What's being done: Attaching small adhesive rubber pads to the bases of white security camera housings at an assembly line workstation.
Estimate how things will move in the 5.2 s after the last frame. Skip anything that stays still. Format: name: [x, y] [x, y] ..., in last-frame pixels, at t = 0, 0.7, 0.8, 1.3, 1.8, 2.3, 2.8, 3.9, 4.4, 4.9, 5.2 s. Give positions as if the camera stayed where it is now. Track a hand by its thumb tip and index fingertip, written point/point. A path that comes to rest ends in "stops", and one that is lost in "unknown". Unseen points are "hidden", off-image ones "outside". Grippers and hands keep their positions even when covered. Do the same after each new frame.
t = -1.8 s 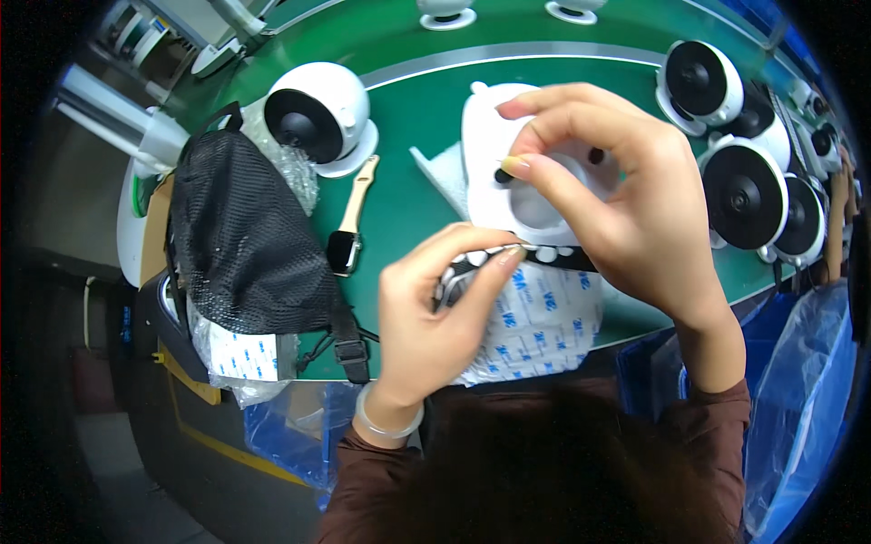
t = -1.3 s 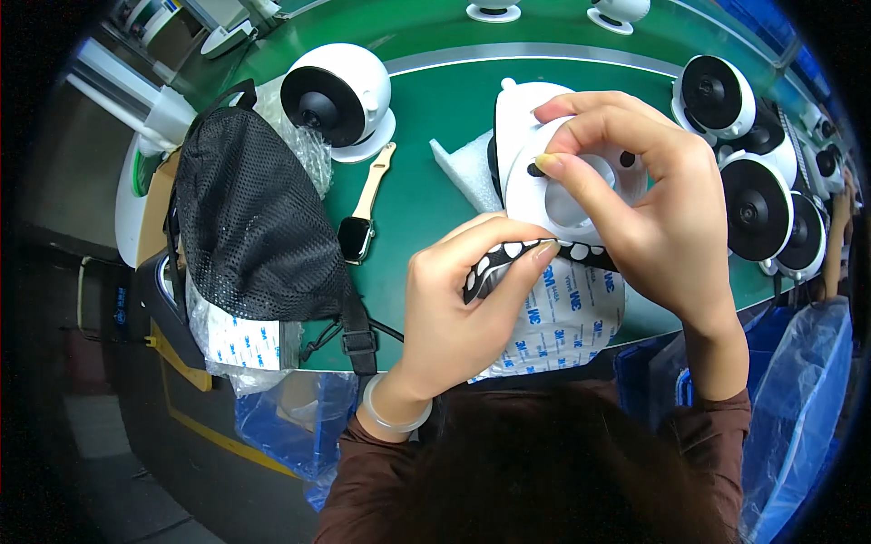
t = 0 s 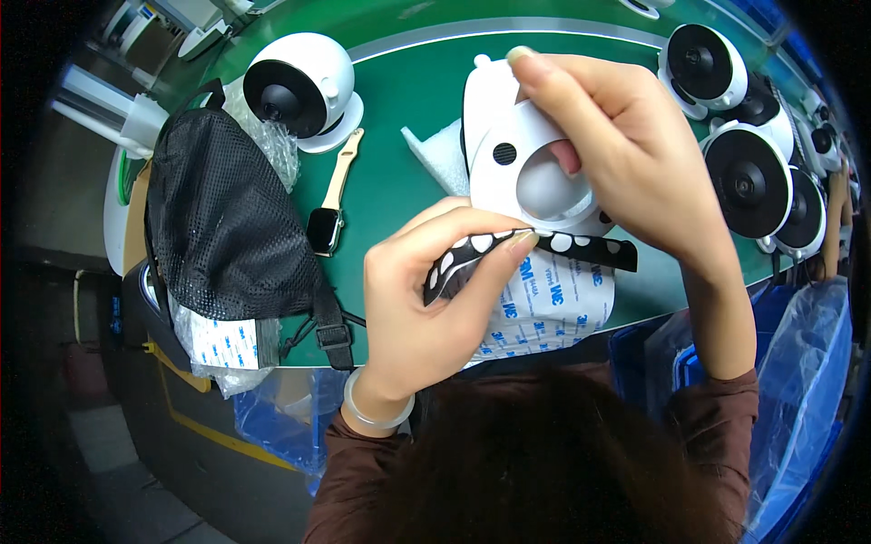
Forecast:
white security camera housing: [533, 150] outside outside outside outside stops
white security camera housing: hidden hidden hidden outside outside outside [551, 142] [538, 162] stops
used 3M pad sheet with holes: [538, 288] [474, 304] [454, 319] [462, 327] [478, 339] [479, 335] [480, 329] [522, 366] [516, 371] [506, 352] [515, 316]
small round black rubber pad: [505, 154] outside outside hidden hidden hidden hidden hidden hidden hidden hidden
small round black rubber pad: hidden hidden hidden hidden hidden hidden hidden hidden hidden [533, 324] [584, 231]
left hand: [519, 244]/[517, 231] [439, 275]/[443, 249] [412, 293]/[417, 273] [427, 324]/[435, 304] [438, 339]/[451, 320] [459, 323]/[467, 301] [453, 295]/[458, 278] [522, 343]/[519, 326] [502, 336]/[514, 323] [487, 310]/[492, 298] [497, 279]/[512, 261]
right hand: [512, 88]/[530, 119] outside outside [484, 10]/[458, 13] [585, 7]/[597, 4] outside [510, 77]/[535, 74] [562, 344]/[568, 322] [561, 335]/[570, 325] [561, 329]/[567, 325] [623, 226]/[624, 212]

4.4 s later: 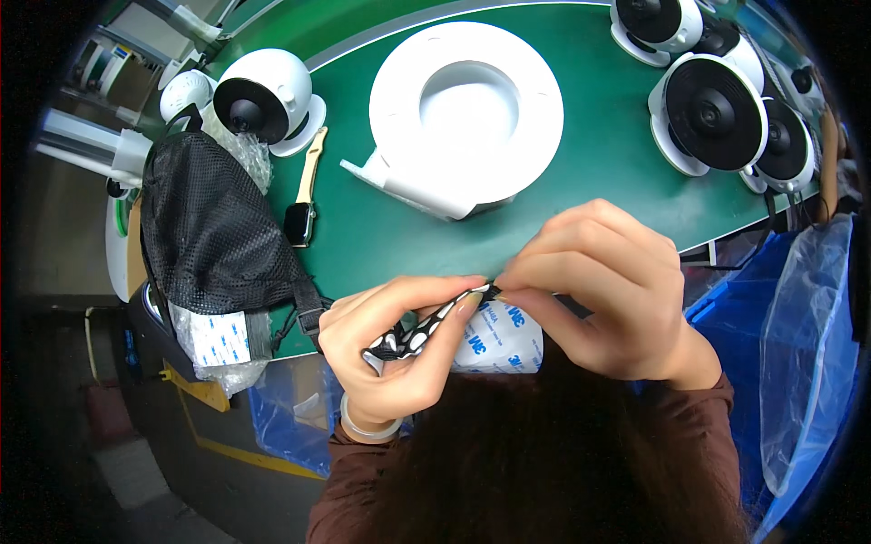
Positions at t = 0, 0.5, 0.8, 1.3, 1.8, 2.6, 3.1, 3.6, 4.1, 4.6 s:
white security camera housing: [465, 118] [465, 118] [465, 118] [482, 110] [487, 108] [486, 109] [473, 116] [453, 125] stops
used 3M pad sheet with holes: [476, 330] [462, 311] [461, 271] [485, 266] [485, 265] [477, 254] [486, 279] [443, 305] [449, 323] [438, 291]
small round black rubber pad: hidden [490, 281] [513, 172] [487, 183] [464, 176] [442, 167] [439, 186] [436, 205] stops
left hand: [462, 298]/[467, 280] [443, 273]/[443, 259] [440, 237]/[447, 215] [484, 237]/[483, 212] [482, 234]/[481, 207] [464, 223]/[464, 196] [479, 245]/[487, 230] [417, 290]/[418, 268] [442, 298]/[438, 273] [413, 261]/[406, 245]
right hand: [524, 291]/[523, 274] [519, 282]/[516, 273] [553, 159]/[547, 142] [509, 171]/[505, 156] [488, 172]/[489, 155] [551, 109]/[559, 56] [478, 181]/[481, 24] [519, 306]/[529, 225] [515, 291]/[514, 270] [551, 266]/[551, 248]

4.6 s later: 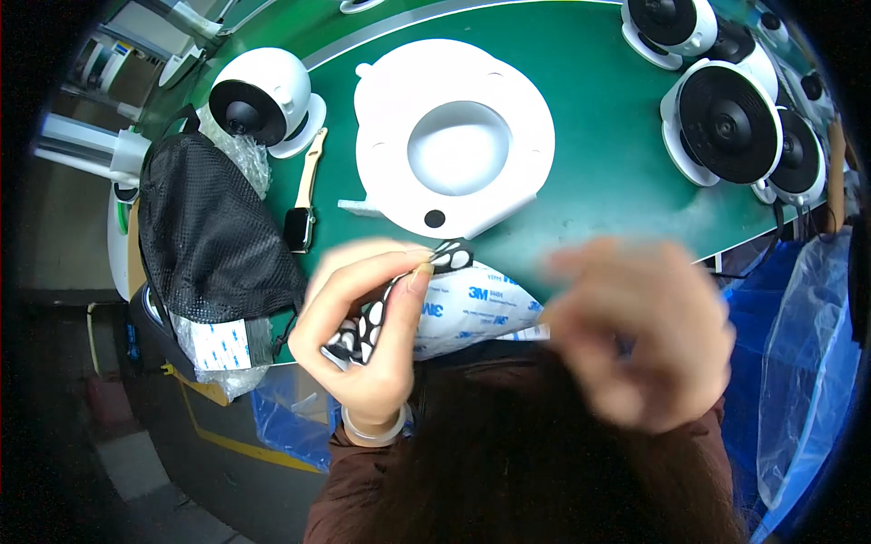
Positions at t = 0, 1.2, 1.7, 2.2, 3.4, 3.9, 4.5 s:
used 3M pad sheet with holes: [446, 306] [461, 291] [487, 285] [484, 283] [477, 286] [476, 283] [475, 279]
small round black rubber pad: [434, 218] [451, 212] hidden hidden hidden hidden hidden
small round black rubber pad: hidden [551, 154] [536, 162] [532, 152] [567, 165] [523, 164] [524, 159]
left hand: [420, 273]/[414, 257] [445, 244]/[440, 226] [481, 247]/[490, 230] [477, 248]/[486, 228] [471, 253]/[474, 230] unknown
right hand: [567, 288]/[569, 273] [572, 172]/[569, 142] [551, 179]/[556, 164] [543, 176]/[559, 157] [581, 159]/[578, 138] [542, 159]/[543, 145] [532, 152]/[531, 139]

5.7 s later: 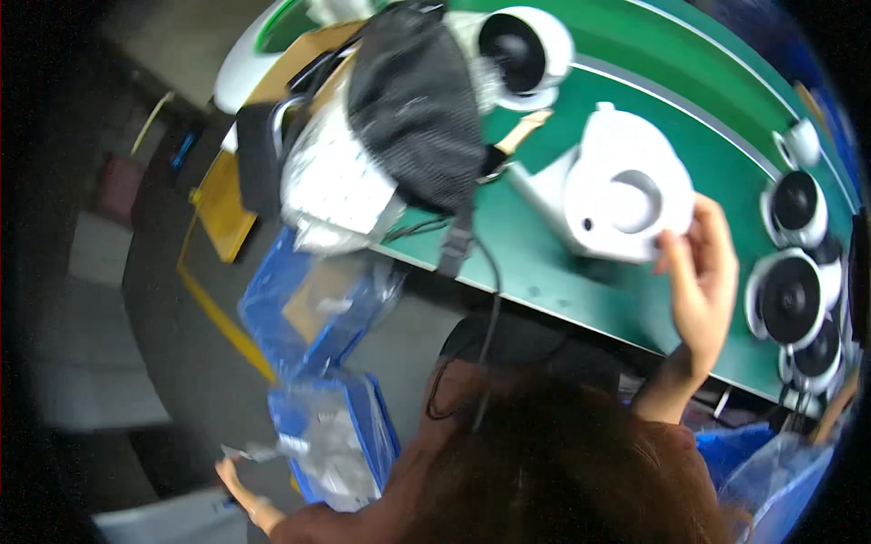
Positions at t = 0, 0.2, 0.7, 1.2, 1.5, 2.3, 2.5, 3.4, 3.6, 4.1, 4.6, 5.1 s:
white security camera housing: [626, 184] [652, 192] [677, 197] [667, 195] stops
full black rubber pad sheet: hidden hidden [235, 146] [258, 142] [252, 153] [246, 152] [246, 103] [781, 411] [740, 470] [674, 398] [638, 390] [665, 357]
small round black rubber pad: [588, 224] [615, 237] [644, 246] [638, 240] stops
left hand: [213, 428]/[207, 422] [209, 385]/[198, 385] [466, 89]/[424, 2] [270, 102]/[241, 88] [288, 135]/[256, 107] [235, 121]/[232, 139] [230, 54]/[241, 57] [643, 494]/[732, 440] [713, 413]/[796, 273] [674, 362]/[710, 332] [644, 382]/[685, 307] [685, 366]/[733, 313]
right hand: [661, 234]/[674, 206] [655, 241]/[676, 213] [682, 257]/[684, 237] [727, 317]/[721, 314] [722, 318]/[718, 316] [712, 318]/[708, 320] [712, 316]/[708, 318] unknown

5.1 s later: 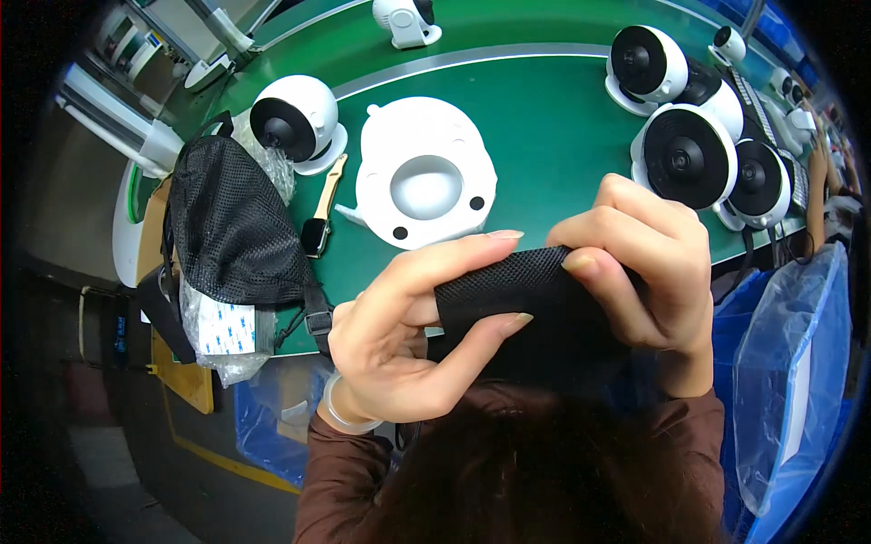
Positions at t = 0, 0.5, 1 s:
full black rubber pad sheet: [524, 306] [524, 317] [520, 332]
left hand: [507, 315]/[491, 240] [508, 327]/[495, 262] [505, 333]/[505, 298]
right hand: [547, 314]/[567, 250] [547, 350]/[566, 271] [556, 352]/[560, 274]

